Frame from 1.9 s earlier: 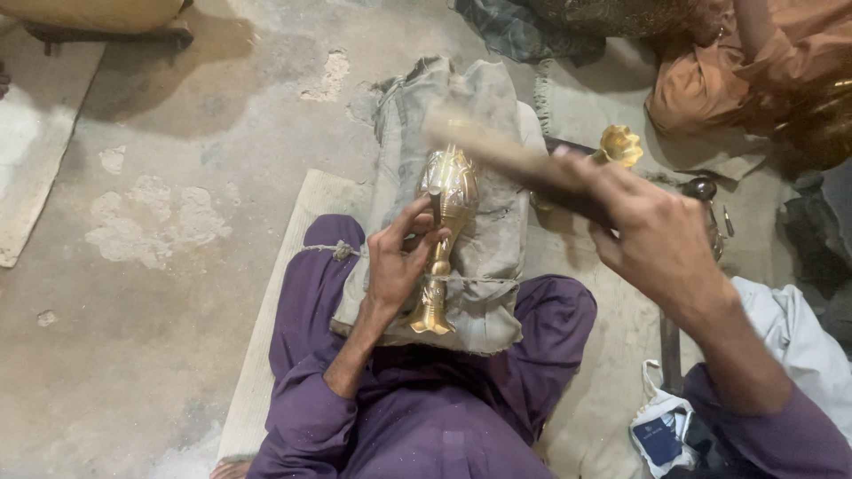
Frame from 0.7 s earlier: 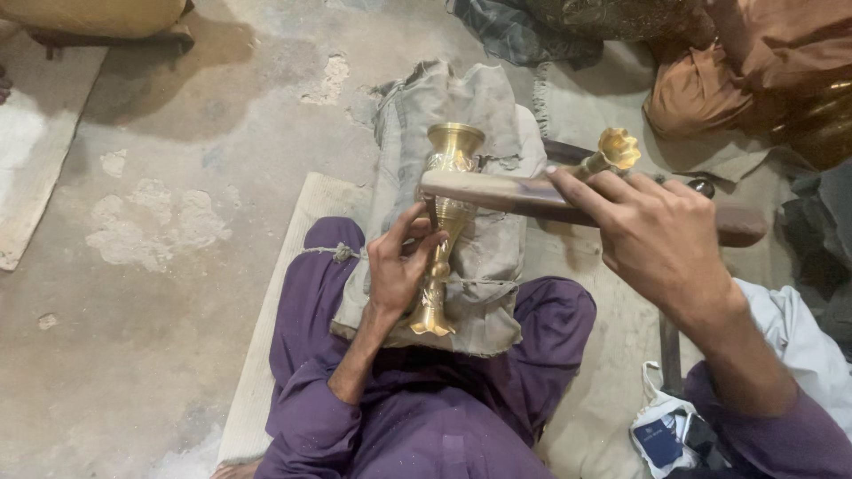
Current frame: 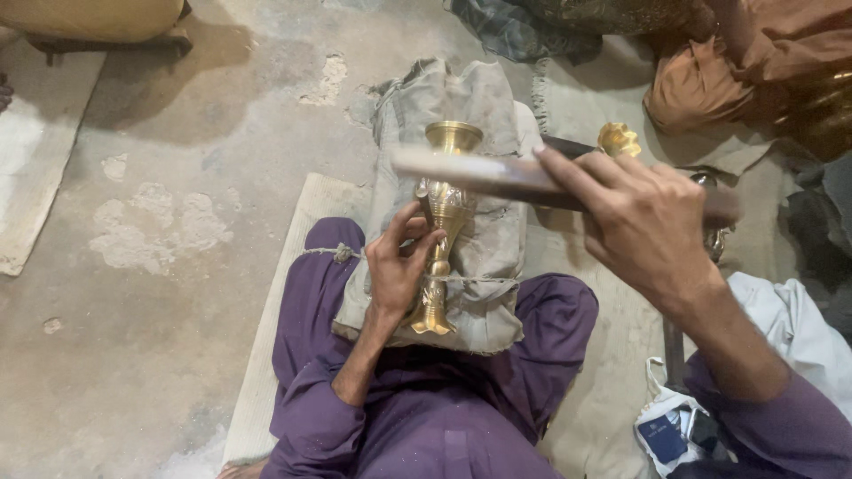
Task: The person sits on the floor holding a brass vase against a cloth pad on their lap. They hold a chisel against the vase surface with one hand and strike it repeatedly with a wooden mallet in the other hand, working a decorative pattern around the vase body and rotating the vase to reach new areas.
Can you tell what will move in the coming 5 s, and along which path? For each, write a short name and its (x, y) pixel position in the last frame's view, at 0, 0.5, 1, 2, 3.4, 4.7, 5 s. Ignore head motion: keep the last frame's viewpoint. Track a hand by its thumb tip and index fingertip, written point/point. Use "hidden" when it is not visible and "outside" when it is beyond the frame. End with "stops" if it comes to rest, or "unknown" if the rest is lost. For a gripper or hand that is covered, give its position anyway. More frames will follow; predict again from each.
long wooden mallet: (566, 184) (587, 193) (577, 187) (568, 183) (527, 164) (539, 169) (573, 191)
right hand: (583, 198)/(547, 154) (598, 196)/(555, 159) (581, 203)/(552, 149) (568, 195)/(542, 151) (537, 209)/(524, 143) (540, 207)/(528, 140) (550, 206)/(530, 151)

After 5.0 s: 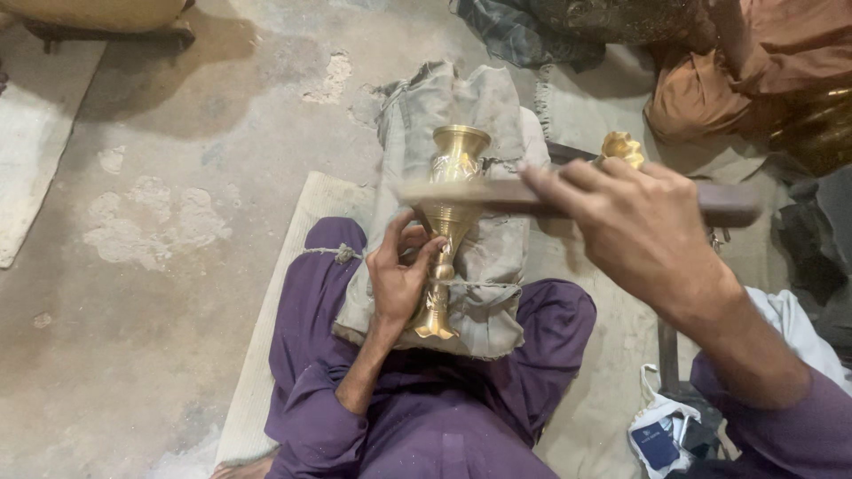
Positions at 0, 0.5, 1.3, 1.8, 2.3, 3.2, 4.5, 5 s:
long wooden mallet: (576, 198) (559, 183) (550, 184) (563, 264) (480, 281) (442, 289) (563, 225) (561, 229)
small metal chisel: (423, 224) (419, 221) (417, 220) (359, 235) (379, 255) (375, 239) (442, 201) (445, 201)
left hand: (440, 241)/(416, 205) (436, 239)/(414, 206) (433, 239)/(413, 207) (379, 249)/(353, 226) (403, 270)/(380, 244) (398, 260)/(377, 231) (443, 221)/(438, 184) (443, 222)/(441, 185)
right hand: (553, 213)/(535, 158) (560, 199)/(540, 150) (542, 214)/(528, 159) (512, 307)/(529, 275) (459, 334)/(469, 318) (437, 335)/(447, 315) (544, 277)/(570, 227) (571, 256)/(558, 201)

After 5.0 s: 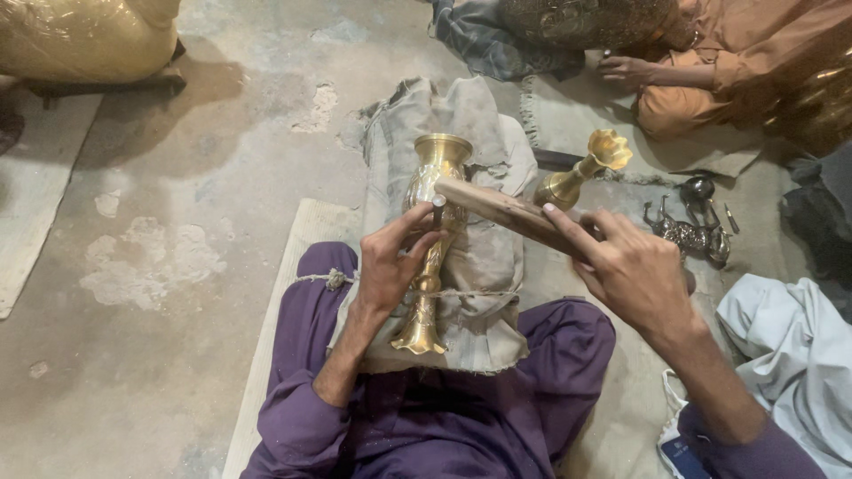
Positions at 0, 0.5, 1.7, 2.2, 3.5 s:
long wooden mallet: (559, 233) (577, 210) (590, 215) (603, 221) (600, 220)
right hand: (573, 261)/(552, 205) (602, 237)/(574, 184) (614, 240)/(578, 180) (619, 233)/(575, 185) (616, 234)/(573, 185)

